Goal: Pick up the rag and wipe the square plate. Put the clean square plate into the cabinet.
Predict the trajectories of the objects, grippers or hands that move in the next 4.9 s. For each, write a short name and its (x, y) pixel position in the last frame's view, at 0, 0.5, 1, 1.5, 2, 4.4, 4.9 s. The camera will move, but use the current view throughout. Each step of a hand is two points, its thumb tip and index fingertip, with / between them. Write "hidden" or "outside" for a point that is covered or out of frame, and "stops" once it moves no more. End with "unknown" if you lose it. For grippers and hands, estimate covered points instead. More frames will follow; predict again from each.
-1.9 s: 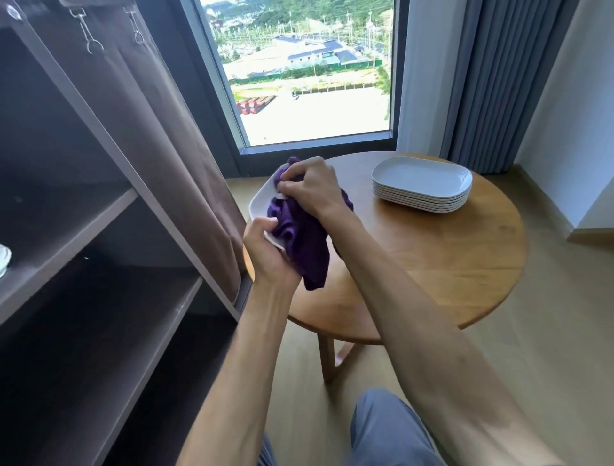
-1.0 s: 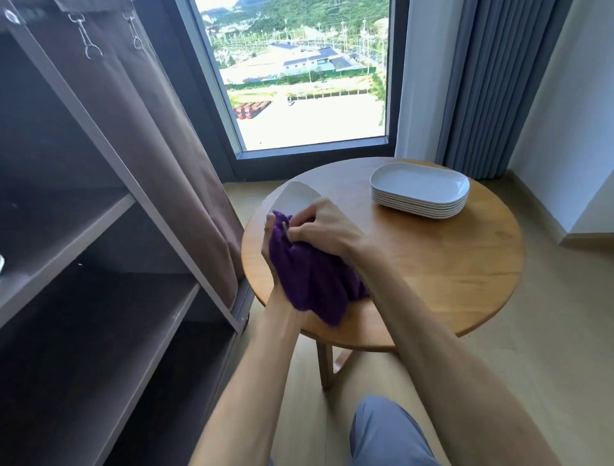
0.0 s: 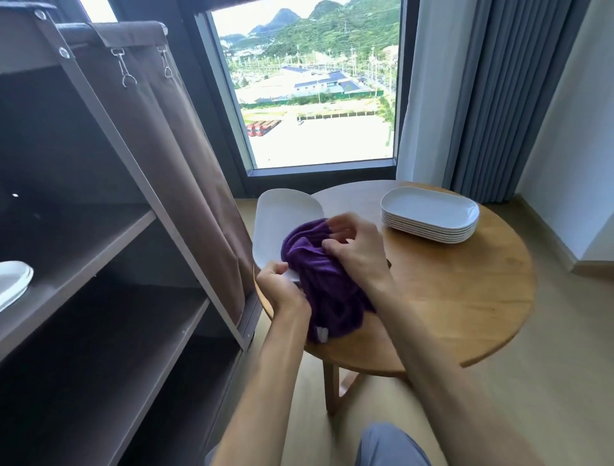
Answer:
purple rag: (324, 277) (336, 274) (331, 250) (354, 260) (351, 268) hidden (385, 249)
white oblong plate: (288, 231) (320, 226) (304, 222) (298, 210) (321, 240) hidden (352, 265)
left hand: (295, 261)/(293, 258) (309, 259)/(299, 242) (297, 243)/(279, 235) (280, 201)/(270, 191) (296, 229)/(303, 237) unknown
right hand: (323, 242)/(325, 228) (328, 248)/(327, 251) (341, 206)/(340, 218) (338, 202)/(336, 212) (349, 209)/(350, 215) unknown

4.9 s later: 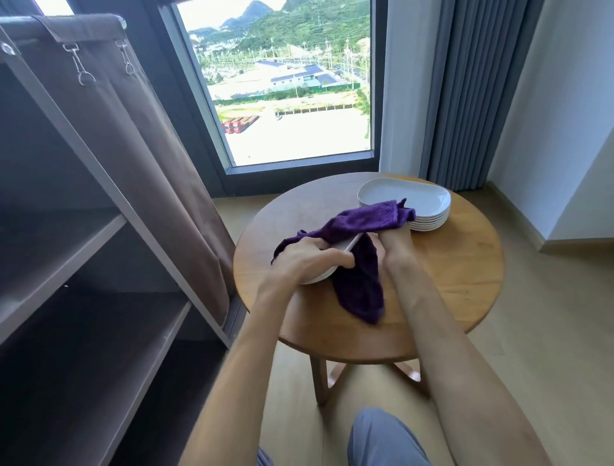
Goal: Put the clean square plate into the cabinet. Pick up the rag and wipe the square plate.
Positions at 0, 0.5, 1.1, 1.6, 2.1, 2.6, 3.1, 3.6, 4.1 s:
purple rag: (360, 240) (397, 260) stops
white oblong plate: (329, 258) (300, 229) (70, 248) outside outside outside outside outside outside
left hand: (356, 262)/(340, 259) (290, 269)/(283, 201) (29, 291)/outside outside outside outside outside (48, 265)/(7, 243) (303, 256)/(294, 244)
right hand: (369, 216)/(365, 212) (317, 188)/(314, 188) (115, 233)/(111, 214) outside outside outside outside (145, 224)/(148, 206) (310, 257)/(308, 256)

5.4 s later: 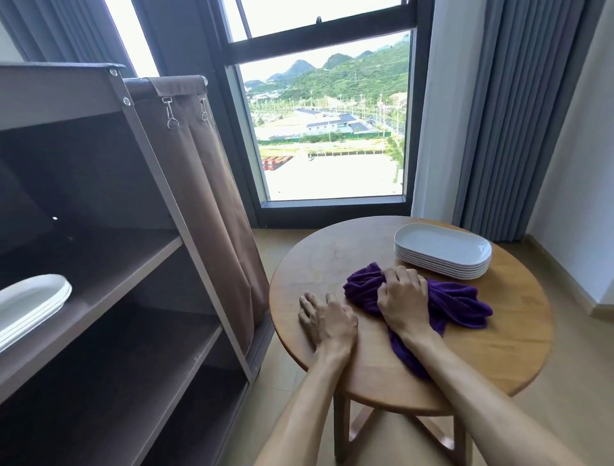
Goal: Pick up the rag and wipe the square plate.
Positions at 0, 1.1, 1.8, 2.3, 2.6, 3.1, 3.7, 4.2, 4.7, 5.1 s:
purple rag: (427, 306) (427, 306) (427, 306) (427, 306) (427, 306) (425, 303) (343, 293) (370, 253) (367, 223) (327, 217)
white oblong plate: (442, 245) (442, 245) (437, 244) (434, 241) (421, 235) (346, 234) (309, 264) (330, 267) (331, 250) (313, 236)
left hand: (339, 308)/(329, 299) (404, 233)/(390, 249) (395, 239)/(394, 243) (393, 231)/(393, 235) (382, 227)/(385, 224) (320, 235)/(328, 236) (299, 274)/(315, 267) (316, 277)/(323, 264) (314, 250)/(315, 226) (322, 224)/(310, 210)
right hand: (389, 290)/(388, 282) (387, 272)/(392, 269) (390, 270)/(391, 273) (388, 270)/(390, 272) (386, 272)/(388, 274) (387, 275)/(399, 275) (329, 270)/(320, 265) (352, 262)/(385, 255) (352, 225)/(374, 216) (327, 224)/(318, 228)

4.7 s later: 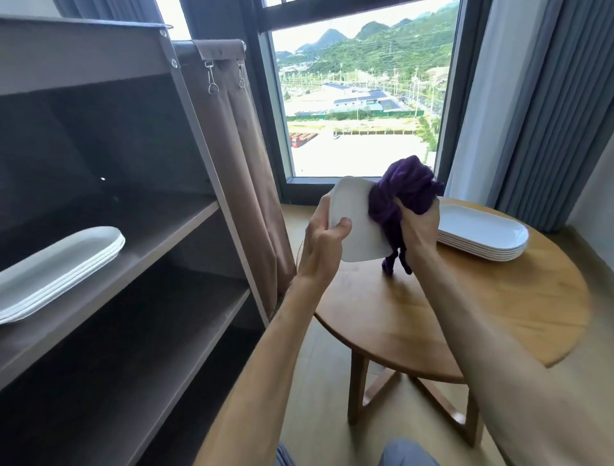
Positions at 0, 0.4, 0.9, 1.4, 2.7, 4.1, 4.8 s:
purple rag: (401, 197) (366, 186) (379, 233) (397, 220) (373, 253) (394, 257) (412, 238)
white oblong plate: (365, 219) (351, 204) (373, 211) (390, 229) (358, 220) (378, 212) (378, 248)
left hand: (351, 216)/(354, 192) (360, 191)/(347, 179) (366, 206)/(360, 190) (387, 211)/(376, 196) (332, 226)/(349, 216) (359, 207)/(363, 207) (355, 241)/(363, 221)
right hand: (387, 197)/(410, 190) (365, 192)/(355, 196) (379, 225)/(381, 246) (399, 207)/(408, 206) (383, 204)/(381, 200) (401, 203)/(403, 211) (408, 217)/(400, 205)

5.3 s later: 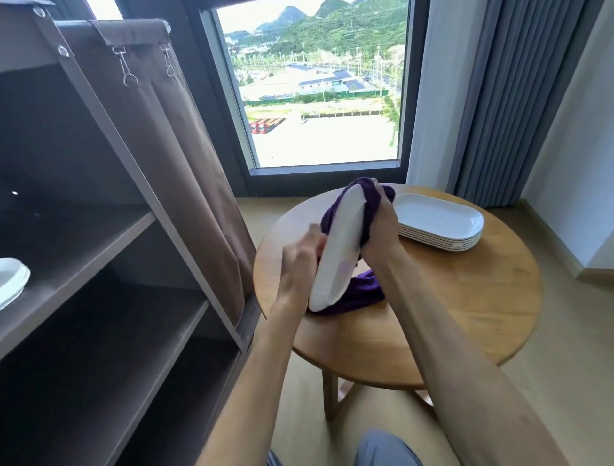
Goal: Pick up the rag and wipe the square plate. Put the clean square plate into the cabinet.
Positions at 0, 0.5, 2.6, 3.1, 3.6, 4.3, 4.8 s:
purple rag: (357, 250) (322, 229) (302, 257) (297, 228) (328, 259) (340, 278) (338, 284)
white oblong plate: (339, 248) (306, 222) hidden hidden (295, 243) (291, 220) (259, 207)
left hand: (321, 228)/(342, 252) (291, 192)/(328, 196) unknown
right hand: (367, 182)/(350, 194) (313, 207)/(295, 223) (296, 256)/(273, 238) (288, 209)/(284, 200) (316, 233)/(313, 228) (356, 265)/(352, 261) (302, 231)/(307, 221)

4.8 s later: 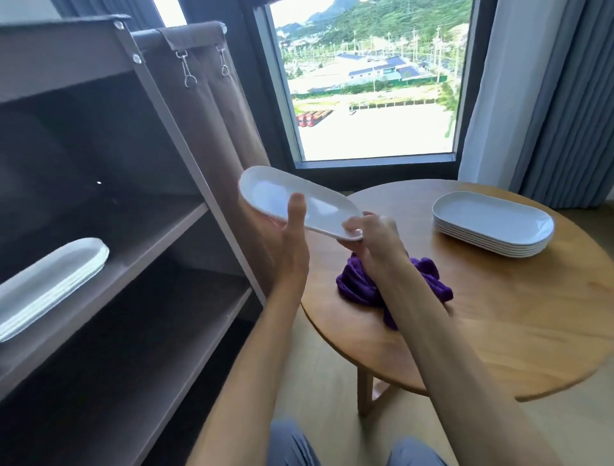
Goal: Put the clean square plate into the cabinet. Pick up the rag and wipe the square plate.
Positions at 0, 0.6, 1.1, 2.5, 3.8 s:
white oblong plate: (302, 203) (59, 247) outside (59, 272) hidden
white oblong plate: (492, 218) (492, 218) (492, 218) (492, 218) (480, 215)
left hand: (295, 191)/(253, 178) (78, 268)/outside (15, 292)/outside (282, 216)/(260, 199) (430, 191)/(434, 190)
right hand: (344, 227)/(349, 218) (132, 206)/(137, 204) (24, 233)/(73, 223) (330, 234)/(338, 232) (367, 258)/(375, 248)

